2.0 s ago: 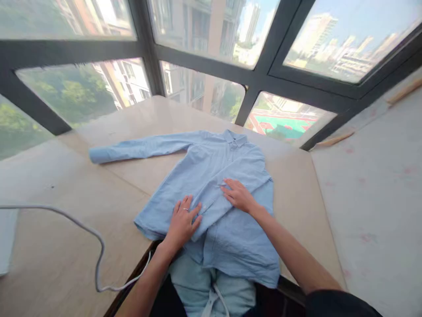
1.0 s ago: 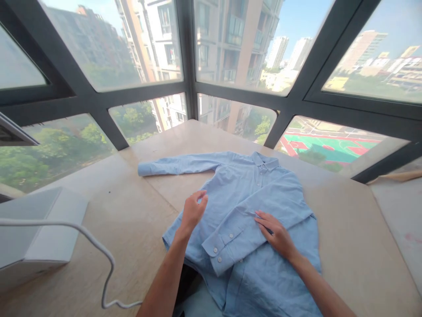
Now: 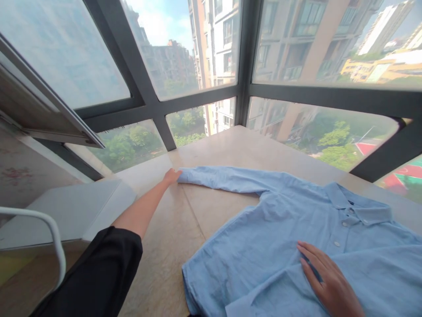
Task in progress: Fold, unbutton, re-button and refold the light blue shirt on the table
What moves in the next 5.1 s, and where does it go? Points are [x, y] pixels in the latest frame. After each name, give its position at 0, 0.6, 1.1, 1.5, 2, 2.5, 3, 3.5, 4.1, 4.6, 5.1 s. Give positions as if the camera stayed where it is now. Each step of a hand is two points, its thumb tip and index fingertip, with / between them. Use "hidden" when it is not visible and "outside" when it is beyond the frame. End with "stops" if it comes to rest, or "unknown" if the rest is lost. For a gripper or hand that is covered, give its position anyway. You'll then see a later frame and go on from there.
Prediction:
light blue button-up shirt: [310, 260] [319, 270] [324, 285] [329, 304] outside [327, 311] [324, 303] [322, 295] [318, 296] [315, 301] outside
left hand: [182, 170]/[178, 173] [192, 175]/[185, 178] [197, 152]/[193, 154] [222, 125]/[220, 121] outside [309, 260]/[314, 257] [271, 200]/[270, 196] [260, 194]/[256, 191] [257, 188]/[258, 189] [254, 201]/[247, 203] [232, 229]/[226, 232]
right hand: [300, 264]/[295, 246] [301, 260]/[294, 247] [301, 258]/[293, 247] [302, 256]/[292, 246] outside/[389, 238] unknown

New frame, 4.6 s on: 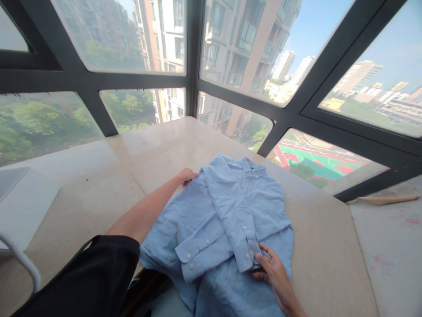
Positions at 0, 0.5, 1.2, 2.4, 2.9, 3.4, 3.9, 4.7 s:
light blue button-up shirt: [231, 225] [229, 232] [224, 235] [225, 235] [226, 219] [227, 215] [227, 210] [228, 208]
left hand: [200, 177]/[195, 180] [181, 200]/[177, 202] [155, 247]/[149, 241] [217, 220]/[216, 202] [215, 170]/[213, 164] unknown
right hand: [254, 251]/[256, 244] [252, 254]/[256, 247] [252, 254]/[257, 247] [252, 269]/[248, 265] [268, 203]/[267, 200] [231, 167]/[231, 166] unknown

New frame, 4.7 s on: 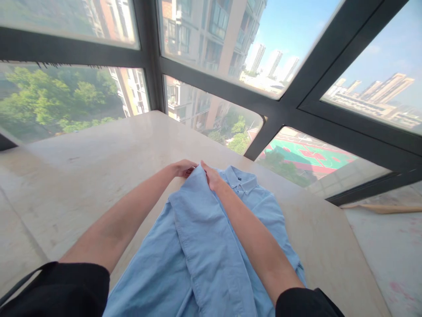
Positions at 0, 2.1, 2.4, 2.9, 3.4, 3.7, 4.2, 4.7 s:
light blue button-up shirt: [218, 251] outside [226, 316] [226, 283] [225, 256] [226, 250] [223, 245] [222, 246]
left hand: [202, 168]/[198, 169] [188, 194]/[180, 192] [190, 189]/[180, 187] unknown
right hand: [199, 163]/[198, 169] outside outside outside unknown

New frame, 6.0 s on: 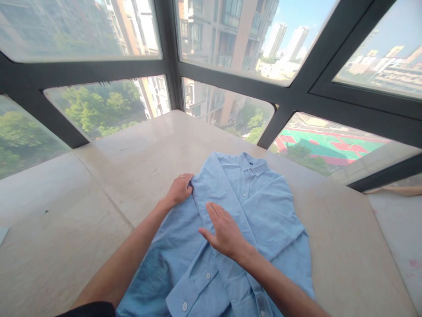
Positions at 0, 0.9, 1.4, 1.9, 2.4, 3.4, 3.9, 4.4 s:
light blue button-up shirt: [231, 233] [231, 236] [232, 241] [238, 245] stops
left hand: [189, 185]/[194, 176] [192, 178]/[199, 175] [190, 173]/[194, 173] [223, 183]/[219, 171] [223, 181]/[220, 169] [227, 173]/[226, 172] [222, 232]/[214, 216] [210, 222]/[205, 224]
right hand: [201, 229]/[205, 205] [212, 245]/[209, 236] [213, 296]/[211, 264] [234, 289]/[238, 260] [241, 295]/[244, 263] [247, 268]/[247, 243] [269, 260]/[268, 245] [258, 271]/[254, 262]

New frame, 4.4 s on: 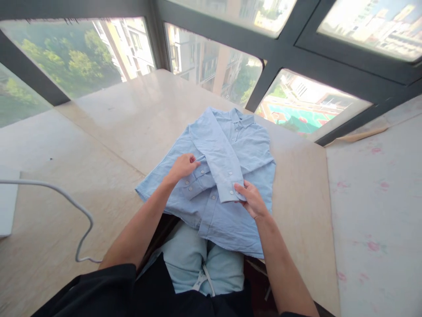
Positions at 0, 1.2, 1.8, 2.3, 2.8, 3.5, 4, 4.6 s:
left hand: [199, 164]/[195, 166] [203, 175]/[195, 175] [207, 164]/[208, 155] [206, 164]/[203, 152] [207, 163]/[199, 151] [183, 167]/[176, 157] [172, 174]/[166, 163] [147, 201]/[147, 187]
right hand: [233, 185]/[232, 185] [227, 170]/[230, 161] [211, 165]/[215, 155] [211, 165]/[214, 155] [211, 163]/[216, 154] [234, 186]/[232, 176] [244, 201]/[245, 188] [254, 256]/[255, 233]

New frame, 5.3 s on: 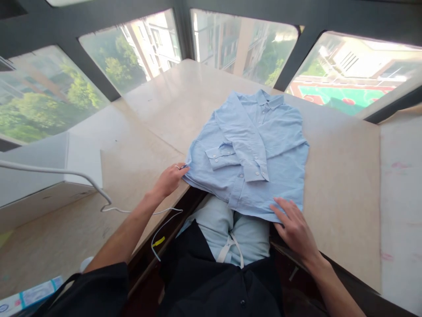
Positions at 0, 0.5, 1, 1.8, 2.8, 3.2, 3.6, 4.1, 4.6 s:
left hand: [177, 175]/[190, 169] [180, 169]/[181, 172] [180, 163]/[185, 162] unknown
right hand: [278, 218]/[267, 204] [300, 214]/[287, 207] [292, 200]/[283, 199] [299, 169]/[295, 166] [296, 158]/[288, 162] [280, 190]/[270, 183] [279, 177]/[265, 174] [278, 181]/[258, 180] [273, 180]/[261, 182]

